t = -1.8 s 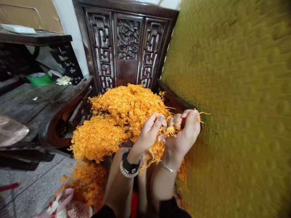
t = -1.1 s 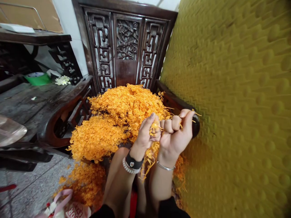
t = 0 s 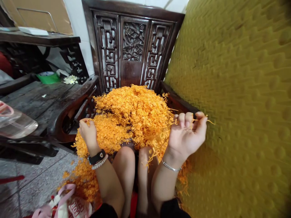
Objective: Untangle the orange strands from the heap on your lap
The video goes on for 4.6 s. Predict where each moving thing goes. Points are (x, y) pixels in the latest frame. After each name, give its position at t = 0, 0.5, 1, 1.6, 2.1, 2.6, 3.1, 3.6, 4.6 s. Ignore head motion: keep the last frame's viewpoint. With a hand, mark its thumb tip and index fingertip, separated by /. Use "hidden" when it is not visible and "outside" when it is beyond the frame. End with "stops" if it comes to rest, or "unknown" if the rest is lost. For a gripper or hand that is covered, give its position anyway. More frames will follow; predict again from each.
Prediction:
orange plastic flower sprig: (167, 132) (167, 134) (160, 125) (139, 124) (138, 119) (135, 113) (145, 117) (144, 130) (145, 143)
left hand: (91, 121)/(91, 120) (99, 122)/(100, 125) (165, 155)/(169, 122) (131, 108)/(136, 101) (130, 108)/(133, 106) (136, 110)/(137, 104) (140, 117)/(147, 104) (143, 119)/(143, 115) (111, 110)/(124, 108)
right hand: (209, 116)/(200, 117) (204, 114)/(197, 115) (187, 110)/(178, 112) (152, 116)/(146, 109) (144, 115)/(138, 113) (140, 118)/(142, 114) (140, 115)/(144, 122) (150, 110)/(147, 119) (147, 121)/(149, 134)

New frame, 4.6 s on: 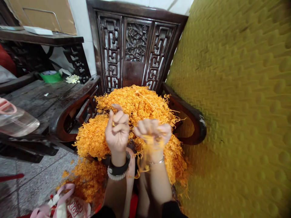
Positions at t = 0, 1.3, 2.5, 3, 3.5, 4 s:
orange plastic flower sprig: (148, 144) (145, 141) (156, 132) (167, 144) (176, 139) (182, 127)
left hand: (114, 111)/(127, 108) (126, 120)/(122, 136) unknown
right hand: (150, 122)/(152, 135) (152, 129)/(158, 143) (148, 131)/(162, 131) (167, 139)/(177, 143) (173, 126)/(186, 140) (177, 121)/(188, 141)

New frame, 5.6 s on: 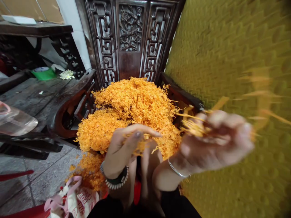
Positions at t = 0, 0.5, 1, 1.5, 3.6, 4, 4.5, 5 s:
orange plastic flower sprig: (200, 124) (166, 117) (183, 134) (187, 147) (146, 94) (214, 169) hidden hidden
left hand: (142, 129)/(156, 129) (149, 120)/(152, 133) (161, 138)/(149, 157) (157, 152)/(147, 174) (100, 165)/(112, 156) (84, 126)/(86, 121) (100, 128)/(100, 121) (99, 135)/(97, 125)
right hand: (220, 111)/(201, 127) (184, 114)/(173, 121) (219, 109)/(201, 135) (235, 119)/(209, 146) (162, 63)/(151, 93) (215, 168)/(200, 174) unknown

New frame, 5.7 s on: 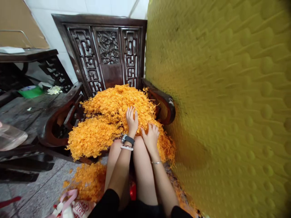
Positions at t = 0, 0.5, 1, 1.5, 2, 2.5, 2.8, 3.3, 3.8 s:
orange plastic flower sprig: hidden (161, 135) (181, 140) (182, 146) (169, 156) (164, 175) (150, 163) (141, 155) (128, 155)
left hand: (136, 111)/(135, 105) (142, 117)/(137, 109) (142, 115)/(137, 109) (157, 132)/(157, 127) (171, 144)/(179, 143) (169, 147)/(177, 145) (139, 135)/(145, 132) (117, 134)/(123, 140) (99, 131)/(108, 140)
right hand: (144, 126)/(148, 123) (170, 142)/(169, 141) (195, 153)/(190, 147) (210, 155)/(202, 152) (179, 150)/(174, 149) (165, 158)/(158, 150) (166, 151)/(164, 165) (197, 157)/(181, 161) (151, 170)/(150, 163)

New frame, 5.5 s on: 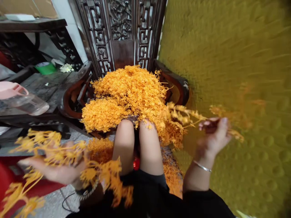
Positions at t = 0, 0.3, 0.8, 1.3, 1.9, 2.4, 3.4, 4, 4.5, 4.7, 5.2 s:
orange plastic flower sprig: (68, 160) (91, 124) (121, 94) (147, 96) (139, 79) (154, 99) (152, 94) (154, 93) (137, 93) (138, 94) (136, 97)
orange plastic flower sprig: (200, 120) (164, 125) hidden hidden hidden hidden hidden hidden hidden hidden hidden
left hand: (33, 145)/(67, 140) (69, 108)/(96, 104) (140, 74)/(159, 85) (148, 95)/(146, 90) (138, 93)/(136, 80) (132, 89)/(133, 93) (148, 93)/(149, 86) (146, 91)/(148, 93) (124, 85)/(128, 88) (123, 86)/(128, 90) (133, 94)/(130, 108)
right hand: (221, 115)/(209, 119) (165, 114)/(164, 114) (183, 130)/(186, 128) (136, 88)/(131, 87) (155, 59)/(129, 59) (179, 68)/(162, 71) (166, 72)/(145, 78) (177, 74)/(149, 78) (144, 79)/(138, 94) (149, 74)/(147, 95) (168, 73)/(155, 95)

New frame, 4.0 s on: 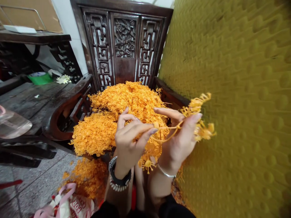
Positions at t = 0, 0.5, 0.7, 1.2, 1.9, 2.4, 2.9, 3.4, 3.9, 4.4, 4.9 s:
orange plastic flower sprig: (167, 132) (144, 130) (145, 129) (142, 133) (141, 138) (143, 127) (144, 129) (141, 141) (173, 137) (186, 172) (152, 137)
left hand: (155, 127)/(158, 129) (128, 119)/(133, 122) (127, 118)/(132, 121) (139, 129)/(134, 146) (125, 121)/(125, 137) (136, 121)/(134, 135) (132, 118)/(132, 133) (136, 124)/(137, 140) (156, 148)/(149, 156) (104, 138)/(116, 150) (134, 127)/(140, 122)
right hand: (198, 114)/(160, 112) (155, 113)/(145, 129) (160, 107)/(155, 129) (186, 111)/(167, 133) (176, 114)/(168, 115) (153, 113)/(153, 128) (180, 110)/(162, 124) (139, 120)/(146, 130) (205, 121)/(191, 125) (257, 133)/(221, 145) (174, 117)/(166, 131)

